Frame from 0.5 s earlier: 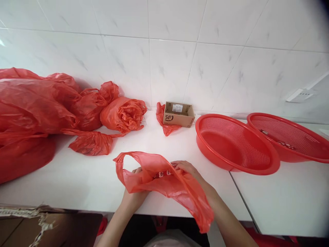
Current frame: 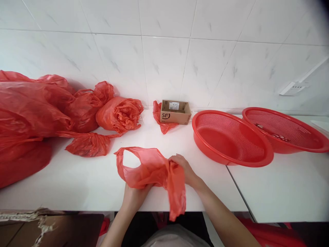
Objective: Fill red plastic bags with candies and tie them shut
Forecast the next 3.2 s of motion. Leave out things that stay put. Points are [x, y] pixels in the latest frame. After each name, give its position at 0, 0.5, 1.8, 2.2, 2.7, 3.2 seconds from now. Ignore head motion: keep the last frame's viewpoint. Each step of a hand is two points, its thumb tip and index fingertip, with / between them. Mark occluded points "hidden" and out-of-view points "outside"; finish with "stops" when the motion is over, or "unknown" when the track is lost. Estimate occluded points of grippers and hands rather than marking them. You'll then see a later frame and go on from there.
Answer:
red plastic bag with candies: [154, 173] [155, 174] [169, 185] [154, 156] [166, 145] [164, 149]
left hand: [153, 181]/[151, 177] [122, 175]/[124, 174] unknown
right hand: [171, 171]/[170, 167] [187, 184]/[188, 161] [143, 144]/[147, 141] [164, 120]/[163, 121] [170, 115]/[162, 110] [166, 116]/[169, 126]

